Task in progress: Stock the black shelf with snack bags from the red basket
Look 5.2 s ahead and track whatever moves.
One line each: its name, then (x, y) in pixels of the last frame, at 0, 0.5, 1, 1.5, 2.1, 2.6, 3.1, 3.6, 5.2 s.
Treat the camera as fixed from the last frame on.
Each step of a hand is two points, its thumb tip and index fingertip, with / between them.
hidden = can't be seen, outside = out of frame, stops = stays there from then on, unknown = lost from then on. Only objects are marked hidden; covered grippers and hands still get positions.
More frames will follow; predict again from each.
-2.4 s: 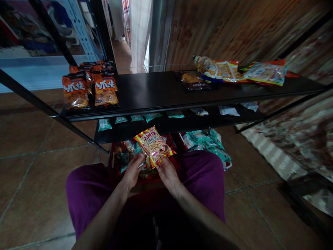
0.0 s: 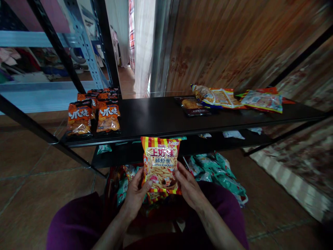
yellow and red prawn cracker bag: (161, 165) (161, 162) (159, 159) (148, 107) (133, 95) (131, 96) stops
left hand: (152, 181)/(149, 167) (149, 167)/(149, 158) (153, 159)/(152, 154) unknown
right hand: (175, 171)/(170, 160) (169, 177)/(168, 158) (170, 177)/(168, 158) (152, 115)/(154, 112) (136, 103)/(138, 99) (134, 100)/(135, 97) (134, 101)/(136, 99) (135, 101)/(138, 99) (157, 143)/(155, 134)

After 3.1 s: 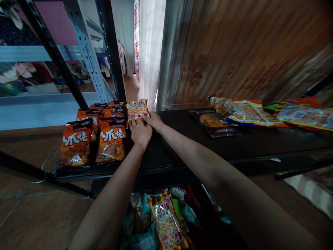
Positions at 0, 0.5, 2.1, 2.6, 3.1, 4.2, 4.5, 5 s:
yellow and red prawn cracker bag: (166, 221) (166, 221) (166, 221) (166, 221) hidden outside outside outside
left hand: (146, 124)/(140, 118) (146, 125)/(140, 118) (148, 241)/(153, 228) outside (140, 249)/(143, 246) outside/(150, 233) (152, 249)/(148, 241) outside/(151, 235)
right hand: (142, 117)/(143, 114) (143, 117)/(146, 115) (177, 187)/(174, 172) unknown

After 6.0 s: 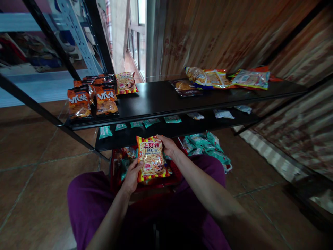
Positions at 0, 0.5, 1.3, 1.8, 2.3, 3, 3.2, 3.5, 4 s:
yellow and red prawn cracker bag: (151, 158) (141, 152) (144, 155) (142, 154) (141, 152) (145, 152) (146, 154) (146, 155) (149, 154)
left hand: (145, 161)/(144, 156) (136, 157)/(135, 154) (139, 159)/(138, 155) (138, 159)/(138, 155) (137, 160)/(136, 155) (124, 150)/(123, 145) (128, 143)/(126, 137) (134, 142)/(133, 141) (134, 139)/(133, 141)
right hand: (156, 134)/(157, 137) (159, 154)/(160, 158) (149, 166)/(154, 164) (155, 160)/(156, 162) (158, 159)/(159, 162) (163, 160)/(162, 164) (164, 160)/(164, 166) (164, 161)/(163, 166) (168, 158)/(168, 159)

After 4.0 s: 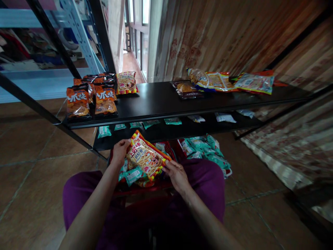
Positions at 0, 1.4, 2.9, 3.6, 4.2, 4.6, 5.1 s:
yellow and red prawn cracker bag: (147, 156) (142, 161) (143, 168) (138, 159) (140, 161) (142, 163) (144, 157)
left hand: (132, 140)/(131, 143) (139, 160)/(133, 151) (139, 167)/(137, 155) (132, 156)/(135, 152) (134, 158)/(135, 152) (138, 158)/(137, 154) (138, 156)/(138, 151)
right hand: (166, 161)/(166, 163) (159, 156)/(159, 150) (149, 141)/(149, 144) (150, 164)/(149, 163) (152, 158)/(148, 157) (154, 157)/(153, 153) (142, 176)/(146, 153)

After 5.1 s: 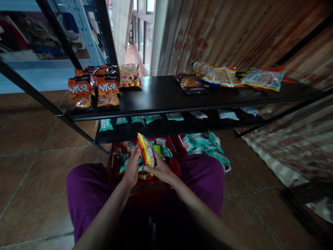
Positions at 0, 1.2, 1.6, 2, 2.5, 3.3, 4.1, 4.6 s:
yellow and red prawn cracker bag: (146, 151) (152, 148) (155, 128) (149, 88) (137, 79) (134, 80) (132, 82) (132, 83)
left hand: (140, 150)/(140, 144) (148, 158)/(145, 150) (149, 139)/(142, 130) (142, 101)/(136, 92) (134, 92)/(128, 83) (134, 96)/(126, 85) (134, 95)/(127, 86) (137, 97)/(132, 85)
right hand: (144, 169)/(148, 147) (160, 158)/(157, 149) (163, 136)/(160, 129) (156, 96)/(156, 93) (143, 87)/(142, 84) (140, 87)/(139, 84) (138, 89)/(139, 89) (143, 79)/(142, 75)

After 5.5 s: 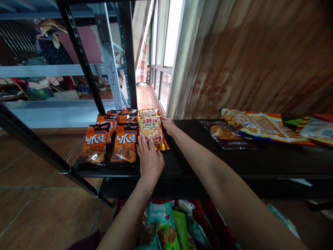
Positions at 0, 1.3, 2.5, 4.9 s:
yellow and red prawn cracker bag: (151, 133) (152, 134) (152, 133) (149, 126)
left hand: (156, 152)/(151, 138) (154, 149)/(150, 138) (151, 149)/(151, 138) (150, 238)/(149, 241)
right hand: (155, 119)/(155, 119) (155, 122)/(154, 119) (162, 122)/(161, 119) outside

